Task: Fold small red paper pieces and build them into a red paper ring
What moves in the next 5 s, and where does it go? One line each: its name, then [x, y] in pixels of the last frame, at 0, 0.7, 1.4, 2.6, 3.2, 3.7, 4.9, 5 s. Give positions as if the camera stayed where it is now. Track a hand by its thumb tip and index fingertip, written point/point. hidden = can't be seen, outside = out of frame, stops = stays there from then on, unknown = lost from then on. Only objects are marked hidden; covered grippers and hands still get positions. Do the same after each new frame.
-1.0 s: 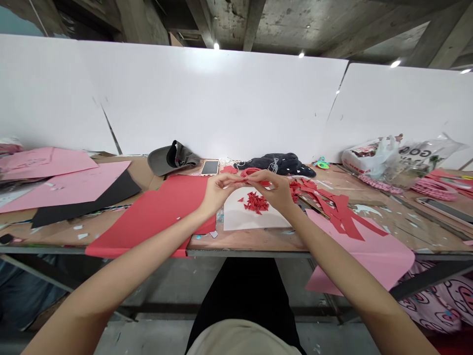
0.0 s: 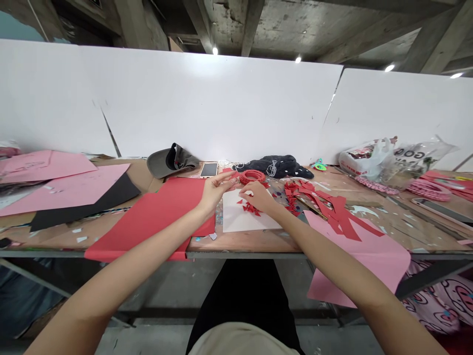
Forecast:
curved chain of folded red paper pieces: [228, 184] [233, 185] [233, 187] [238, 182] stops
small folded red paper piece: [239, 201] [243, 181] [240, 185] hidden hidden hidden hidden hidden
left hand: [238, 180]/[237, 173] [239, 182]/[237, 178] [238, 183]/[236, 180] [243, 185]/[242, 182] [244, 186]/[243, 182] stops
right hand: [240, 194]/[239, 196] [243, 185]/[246, 181] [244, 186]/[244, 183] [252, 178]/[252, 176] [249, 183]/[249, 179] [250, 182]/[249, 179] [246, 184]/[245, 184] [246, 183]/[245, 182]

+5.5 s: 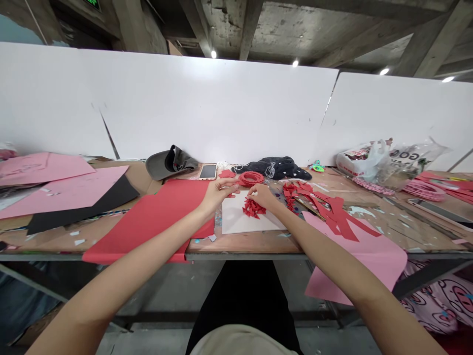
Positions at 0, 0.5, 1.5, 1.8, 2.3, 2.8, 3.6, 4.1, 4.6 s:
curved chain of folded red paper pieces: [230, 191] [231, 193] [238, 184] [237, 185] [238, 185] [237, 185] [230, 190] [232, 190] [238, 184]
small folded red paper piece: [248, 196] [237, 188] hidden hidden hidden hidden hidden hidden hidden
right hand: [248, 195]/[248, 197] [241, 191]/[240, 190] [248, 184]/[248, 179] [248, 184]/[247, 181] [250, 182]/[246, 182] [245, 185]/[244, 184] [249, 183]/[251, 183] [252, 179]/[253, 176] [249, 183]/[247, 180]

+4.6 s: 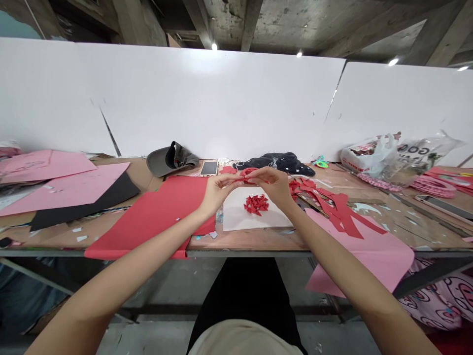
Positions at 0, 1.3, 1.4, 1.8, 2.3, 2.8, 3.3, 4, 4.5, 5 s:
curved chain of folded red paper pieces: [239, 180] [240, 182] [240, 182] [240, 182] [239, 182] [234, 189] [229, 192] [235, 189] [235, 189] [235, 195]
small folded red paper piece: hidden hidden hidden hidden hidden hidden [247, 199] [247, 176] [245, 179] hidden
right hand: [250, 180]/[249, 177] [253, 179]/[249, 181] [253, 180]/[248, 181] [252, 181]/[247, 183] [250, 180]/[248, 180] [248, 181]/[248, 180] [248, 195]/[249, 197] [252, 178]/[253, 175] [251, 179]/[249, 176] [248, 183]/[249, 177]

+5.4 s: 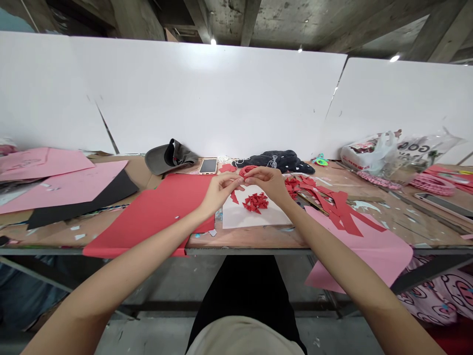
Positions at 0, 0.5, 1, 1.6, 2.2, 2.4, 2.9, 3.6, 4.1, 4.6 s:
curved chain of folded red paper pieces: [234, 194] [239, 187] [238, 184] stops
left hand: [245, 180]/[248, 182] [241, 180]/[242, 168] [245, 182]/[247, 178] stops

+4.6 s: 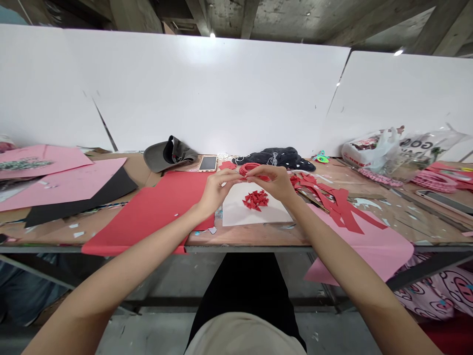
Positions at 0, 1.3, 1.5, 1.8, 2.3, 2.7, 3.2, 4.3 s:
curved chain of folded red paper pieces: [239, 179] [240, 178] [239, 178] [240, 179] [232, 184] [226, 191] [225, 191] [230, 190]
small folded red paper piece: hidden hidden hidden hidden hidden hidden [247, 192] [247, 172]
right hand: [249, 179]/[247, 177] [248, 179]/[248, 177] [250, 179]/[247, 178] [250, 179]/[246, 180] [245, 181]/[246, 180] [244, 183]/[244, 181] [249, 192]/[247, 195] [251, 174]/[250, 171]

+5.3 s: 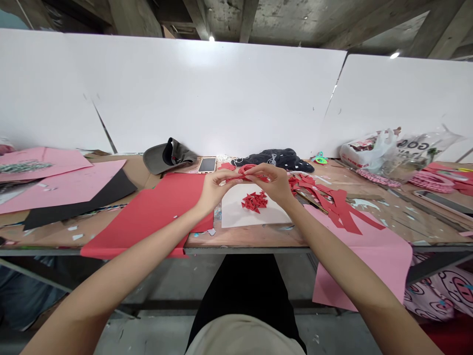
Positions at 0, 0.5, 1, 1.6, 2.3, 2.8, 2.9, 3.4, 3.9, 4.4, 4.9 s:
curved chain of folded red paper pieces: [236, 179] [236, 180] [236, 180] [230, 189] [227, 193] [226, 195] [226, 195] [228, 192] [229, 188] stops
small folded red paper piece: hidden hidden hidden hidden hidden [253, 193] [253, 191] [245, 173] [245, 173] hidden hidden
right hand: [250, 176]/[247, 175] [247, 179]/[247, 177] [248, 179]/[246, 179] [247, 178]/[245, 178] [246, 177]/[245, 175] [253, 193]/[256, 195] [252, 187]/[256, 191] [249, 176]/[250, 172] [250, 174]/[251, 170] [247, 178]/[248, 176] [248, 179]/[247, 178]

